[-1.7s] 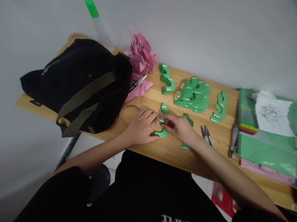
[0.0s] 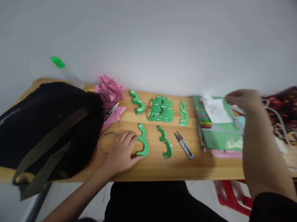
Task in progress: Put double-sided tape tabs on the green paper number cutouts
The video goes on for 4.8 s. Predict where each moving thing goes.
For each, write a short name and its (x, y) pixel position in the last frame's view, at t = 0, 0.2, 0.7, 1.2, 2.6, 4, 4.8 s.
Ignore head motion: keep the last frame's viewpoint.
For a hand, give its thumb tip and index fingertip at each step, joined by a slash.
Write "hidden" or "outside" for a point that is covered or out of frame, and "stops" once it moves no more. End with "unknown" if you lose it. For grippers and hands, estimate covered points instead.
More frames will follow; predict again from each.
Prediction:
green wavy paper cutout: (143, 141) (145, 144) (146, 144) (146, 145) (150, 146) stops
left hand: (141, 155)/(140, 138) (142, 158)/(142, 142) (142, 151)/(140, 141) (143, 136)/(142, 130) (144, 135)/(142, 132) stops
right hand: (224, 96)/(224, 98) (221, 102)/(220, 102) (172, 114)/(169, 115) (148, 133)/(143, 132) (146, 133)/(145, 135) (146, 133)/(145, 133) (146, 134)/(143, 132)

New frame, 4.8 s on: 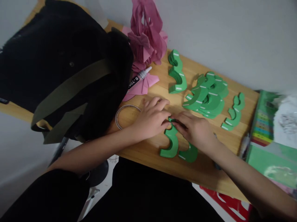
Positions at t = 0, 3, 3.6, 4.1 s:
green wavy paper cutout with white tape tabs: (189, 150) (187, 143) (191, 152) (192, 147)
left hand: (170, 123)/(168, 119) (179, 159)/(183, 154) (182, 172)/(184, 167) (163, 161)/(165, 152)
right hand: (174, 123)/(170, 119) outside outside/(248, 170) (195, 164)/(193, 157)

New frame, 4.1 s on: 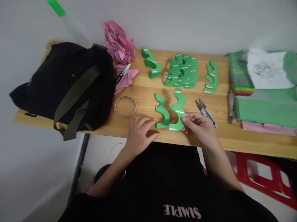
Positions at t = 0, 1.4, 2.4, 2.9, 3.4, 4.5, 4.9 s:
green wavy paper cutout with white tape tabs: (178, 110) (163, 110) stops
left hand: (160, 131)/(159, 123) (158, 127)/(157, 124) (158, 124)/(157, 125) (158, 123)/(157, 112) (158, 123)/(159, 112) (158, 123)/(156, 111) (158, 124)/(156, 110)
right hand: (180, 118)/(182, 118) (165, 117)/(168, 118) (164, 111)/(165, 112) (164, 109)/(164, 112) (164, 109)/(163, 112) (156, 98)/(157, 100) (157, 96)/(158, 100)

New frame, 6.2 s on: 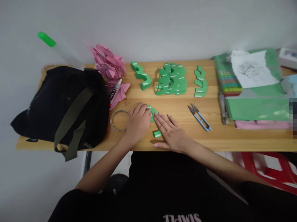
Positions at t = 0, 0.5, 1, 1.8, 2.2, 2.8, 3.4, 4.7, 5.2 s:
green wavy paper cutout with white tape tabs: (155, 121) (157, 124) (171, 127) (172, 123) (172, 121) (172, 121) (172, 121) (170, 124) (171, 120)
left hand: (151, 115)/(151, 110) (152, 117)/(152, 112) (174, 140)/(170, 136) (161, 134)/(167, 121) (159, 132)/(171, 119) (166, 129)/(172, 120) (169, 133)/(171, 119) (172, 125)/(173, 111) (172, 134)/(174, 122)
right hand: (152, 145)/(154, 119) (156, 158)/(156, 130) (182, 137)/(177, 129) (176, 134)/(176, 124) (174, 131)/(174, 122) (175, 117)/(171, 116) (172, 113)/(171, 114) (279, 56)/(267, 58) (174, 132)/(171, 128)

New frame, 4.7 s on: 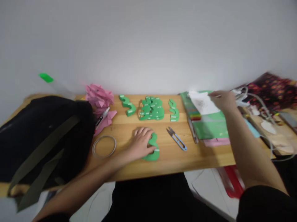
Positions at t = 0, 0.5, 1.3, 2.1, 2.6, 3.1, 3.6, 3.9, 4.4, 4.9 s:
left hand: (155, 147)/(155, 134) (155, 157)/(156, 144) (157, 157)/(156, 143) (157, 155)/(157, 149) (158, 156)/(156, 148) (158, 155)/(159, 151) (158, 155)/(158, 150) (158, 156)/(158, 149) (158, 157)/(158, 150) (132, 137)/(135, 139)
right hand: (212, 97)/(207, 97) (156, 155)/(154, 150) (157, 153)/(155, 150) (165, 158)/(159, 148) (164, 161)/(158, 152) (163, 161)/(157, 154) (165, 159)/(159, 153) (165, 157)/(159, 151) (196, 110)/(196, 109) unknown

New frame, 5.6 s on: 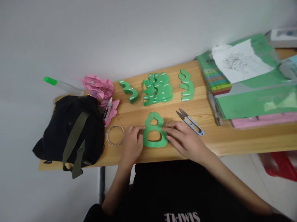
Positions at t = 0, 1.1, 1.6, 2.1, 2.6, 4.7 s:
green wavy paper cutout with white tape tabs: (155, 130) (162, 130) (164, 130) (163, 131) (164, 129) (158, 126)
left hand: (137, 134)/(143, 132) (161, 134)/(163, 123) (165, 136)/(165, 123) (161, 130)/(162, 119) (158, 124)/(158, 114) unknown
right hand: (170, 135)/(164, 131) (177, 135)/(171, 127) (173, 147)/(169, 140) (168, 147)/(167, 136) (164, 122)/(161, 122) (200, 87)/(201, 87)

